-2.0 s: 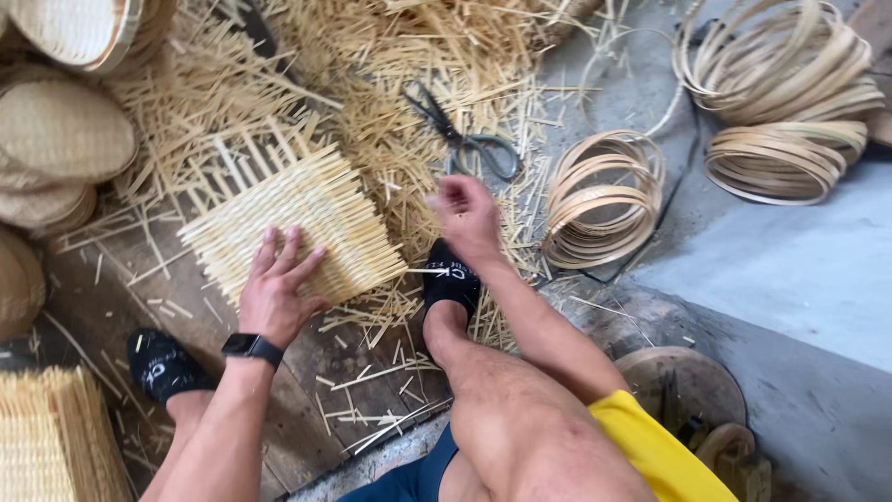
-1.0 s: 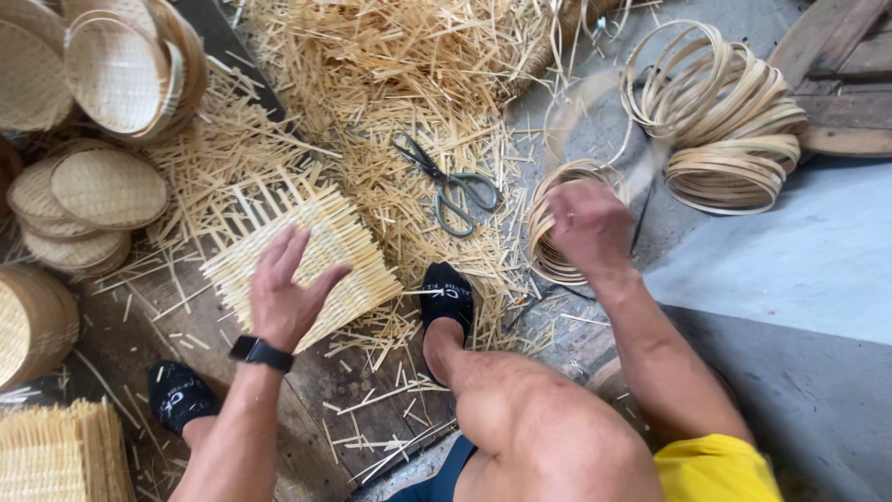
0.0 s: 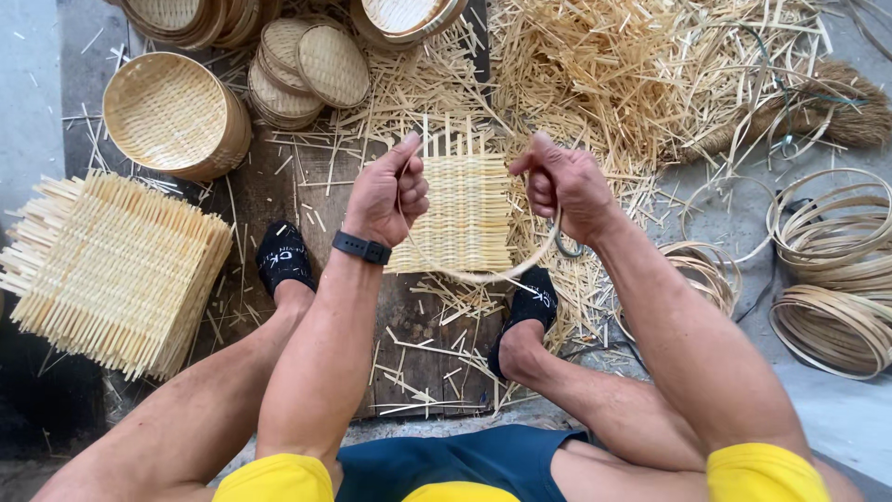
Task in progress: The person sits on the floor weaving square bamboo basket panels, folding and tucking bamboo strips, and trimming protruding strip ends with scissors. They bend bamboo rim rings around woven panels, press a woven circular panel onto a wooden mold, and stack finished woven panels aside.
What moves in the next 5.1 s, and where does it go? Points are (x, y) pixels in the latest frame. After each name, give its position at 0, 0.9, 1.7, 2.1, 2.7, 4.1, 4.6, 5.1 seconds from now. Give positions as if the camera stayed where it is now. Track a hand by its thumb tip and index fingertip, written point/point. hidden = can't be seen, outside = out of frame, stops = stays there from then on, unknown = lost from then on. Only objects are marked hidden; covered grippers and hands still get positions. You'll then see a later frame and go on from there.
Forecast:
woven bamboo panel: (453, 212) (453, 212) (453, 212) (453, 212) (465, 190) (480, 184) (467, 214) (469, 211)
bamboo rim ring: (477, 216) (441, 211) (449, 205) (453, 206) (461, 200) (479, 191) (464, 218) (466, 214)
large metal scissors: (564, 240) (564, 240) (564, 240) (564, 240) (564, 240) (564, 240) (583, 193) (593, 240)
round wooden mold: hidden hidden hidden hidden hidden (486, 219) (465, 217) (466, 213)
left hand: (406, 132)/(407, 166) (397, 207)/(389, 198) (402, 200)/(392, 196) (405, 199)/(396, 198) (456, 156)/(457, 149) (476, 205)/(481, 184) (478, 230)/(443, 191) (494, 240)/(487, 189)
right hand: (539, 141)/(523, 175) (489, 200)/(492, 187) (492, 192)/(496, 181) (496, 195)/(500, 184) (425, 258)/(424, 200) (679, 175)/(683, 178) (576, 225)/(603, 203) (570, 259)/(590, 262)

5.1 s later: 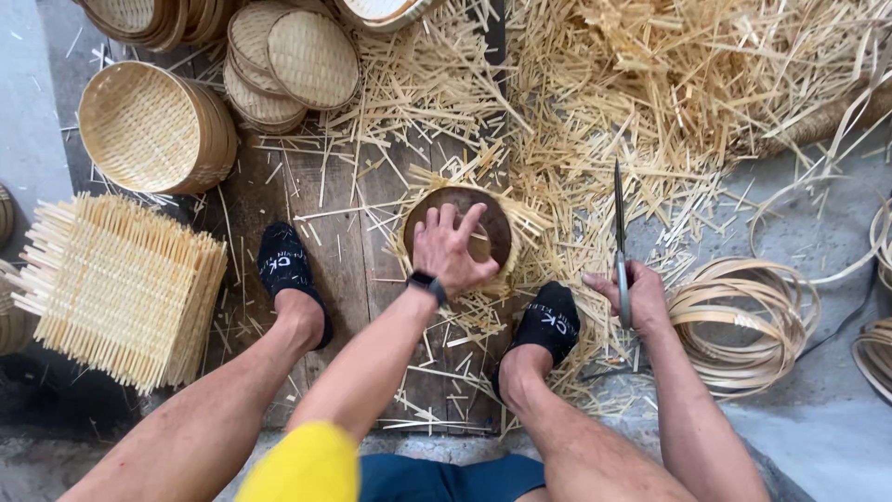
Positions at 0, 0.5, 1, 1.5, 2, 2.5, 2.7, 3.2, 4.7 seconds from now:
large metal scissors: (620, 258) (546, 233) (536, 216) (543, 221) (548, 223) (539, 221) (528, 215) (519, 224) (546, 221)
left hand: (490, 266)/(481, 209) (498, 262)/(456, 206) (483, 276)/(478, 208) (479, 282)/(490, 216) (469, 279)/(476, 216) (485, 273)/(454, 204) (489, 267)/(466, 204) (480, 275)/(465, 213) (471, 285)/(498, 244)
right hand: (588, 281)/(615, 284) (551, 254)/(582, 236) (558, 230)/(586, 222) (573, 224)/(591, 226) (572, 227)/(588, 228) (561, 229)/(580, 222) (552, 237)/(572, 217) (547, 244)/(559, 226) (549, 235)/(583, 224)

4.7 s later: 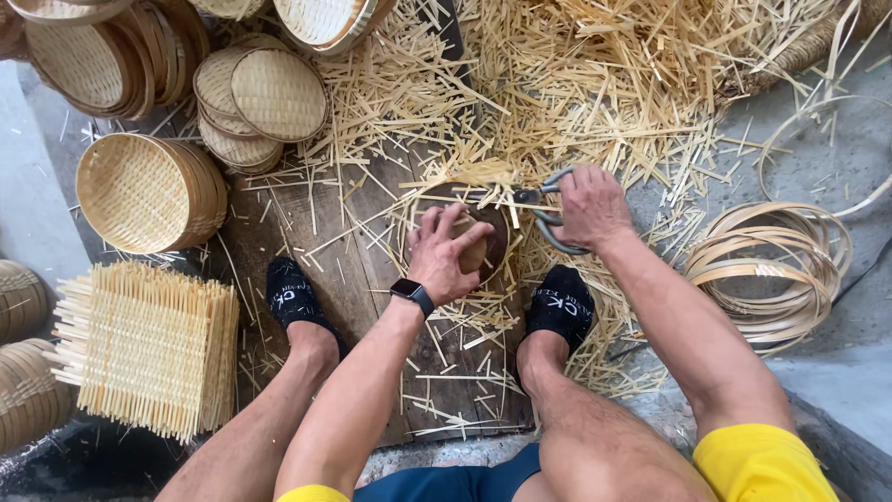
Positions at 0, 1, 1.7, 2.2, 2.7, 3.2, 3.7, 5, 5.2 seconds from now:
woven bamboo panel: (460, 230) (463, 239) (471, 255) (470, 255) (471, 246) (469, 238) (480, 228) (427, 223) (395, 206)
bamboo rim ring: (459, 233) (463, 239) (471, 255) (470, 255) (471, 246) (469, 238) (480, 228) (427, 223) (395, 206)
large metal scissors: (537, 199) (600, 156) stops
round wooden mold: (461, 234) (467, 241) (473, 261) (470, 258) (470, 245) (471, 237) (491, 243) (543, 232) (548, 228)
left hand: (473, 278)/(491, 232) (491, 281)/(487, 224) (465, 202)/(454, 202) (424, 245)/(417, 245) (418, 246)/(419, 243) (456, 273)/(456, 278) (474, 247)/(455, 212) (398, 277)/(425, 257) (367, 258)/(389, 246)
right hand: (544, 213)/(577, 196) (596, 187)/(634, 171) (503, 224)/(510, 221) (519, 252)/(524, 249) (525, 236)/(521, 235) (515, 255)/(518, 257) (480, 258)/(509, 235) (577, 240)/(554, 226) (581, 238)/(558, 218)

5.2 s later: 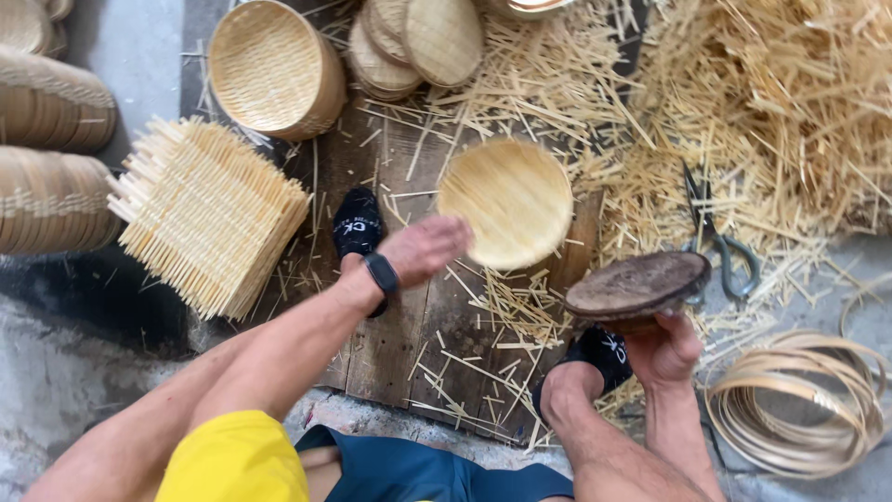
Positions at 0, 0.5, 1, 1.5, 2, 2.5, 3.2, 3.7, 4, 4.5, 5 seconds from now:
woven bamboo panel: (505, 204) (258, 50) (262, 53) (260, 71) stops
bamboo rim ring: (505, 204) (257, 50) (261, 53) (259, 68) stops
round wooden mold: (637, 289) (631, 290) (605, 276) (548, 227) (550, 229) (541, 227) hidden hidden hidden hidden hidden
woven bamboo panel: (202, 213) (202, 213) (202, 213) (202, 213) (204, 196) (122, 58) (543, 239) (538, 246) (532, 250) (547, 256) (547, 256)
bamboo rim ring: hidden hidden hidden hidden hidden hidden hidden hidden hidden (781, 440) (720, 402)
left hand: (446, 238)/(472, 236) (284, 114)/(294, 112) (288, 119)/(301, 108) (298, 143)/(246, 88) (257, 250)/(237, 231) (146, 129)/(160, 151) (489, 238)/(472, 215) (478, 237)/(469, 222) (472, 242)/(442, 214) (447, 225)/(403, 189) (687, 292)/(674, 285)
right hand: (666, 312)/(647, 282) (660, 311)/(652, 291) (636, 296)/(615, 268) (565, 244)/(567, 230) (592, 262)/(575, 264) (618, 256)/(606, 253) (589, 265)/(596, 252) (584, 267)/(596, 256) (587, 276)/(607, 263) (808, 453)/(852, 469) (795, 365)/(809, 353)

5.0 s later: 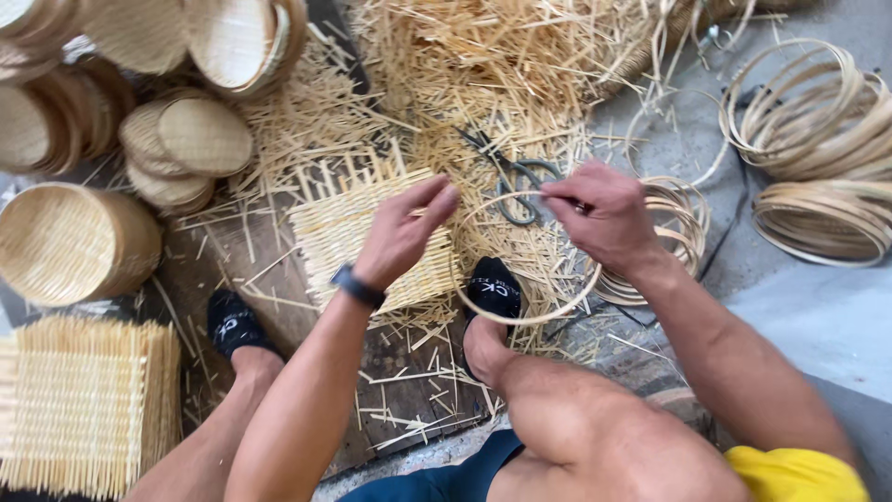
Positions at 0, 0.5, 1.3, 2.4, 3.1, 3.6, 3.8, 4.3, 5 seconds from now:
woven bamboo panel: (369, 240) (369, 240) (369, 240) (369, 240) (369, 240) (379, 219) (383, 218) (376, 233) (385, 202)
bamboo rim ring: (530, 258) (425, 229) (383, 233) (390, 240) (387, 241) (391, 235) (391, 235) (389, 243) (398, 207)
left hand: (449, 197)/(454, 199) (325, 178)/(328, 212) (330, 240)/(326, 241) (340, 247)/(332, 244) (334, 237)/(329, 235) (374, 191)/(374, 185) (373, 188)/(373, 185) (376, 191)/(376, 200) (399, 227)/(378, 208)
right hand: (550, 201)/(550, 188) (474, 136)/(484, 175) (427, 209)/(428, 199) (434, 213)/(434, 204) (426, 210)/(431, 202) (378, 304)/(354, 251) (380, 299)/(358, 252) (385, 188)/(387, 192) (584, 133)/(591, 129)

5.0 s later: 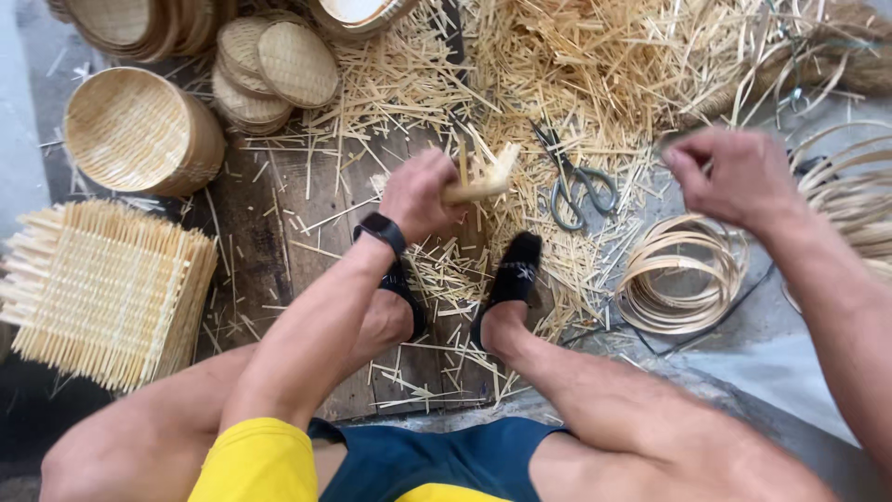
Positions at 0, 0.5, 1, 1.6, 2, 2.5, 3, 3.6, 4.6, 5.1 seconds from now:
large metal scissors: (567, 172) (565, 170) (574, 227) (513, 214) (515, 213) (520, 205) (508, 210) (494, 203) (489, 200) (535, 190)
round wooden mold: (467, 209) (439, 222) (447, 224) (439, 229) (437, 230) (431, 230) (426, 227) stops
woven bamboo panel: (467, 179) (440, 214) (448, 217) (441, 225) (440, 228) (432, 231) (427, 226) stops
bamboo rim ring: (467, 188) (439, 222) (447, 224) (439, 229) (437, 230) (431, 230) (426, 227) stops
left hand: (462, 207)/(448, 184) (428, 241)/(418, 213) (465, 252)/(461, 198) (465, 247)/(430, 193) (458, 257)/(442, 198) (440, 262)/(450, 204) (460, 252)/(423, 196) (456, 254)/(437, 195) stops
right hand: (672, 162)/(676, 160) (561, 209)/(587, 179) (552, 250)/(581, 256) (537, 223)/(548, 218) (531, 218)/(543, 215) (532, 218)/(548, 216) (526, 217)/(540, 210) (509, 223)/(529, 209) (509, 221)/(526, 203) (540, 206)/(556, 211)

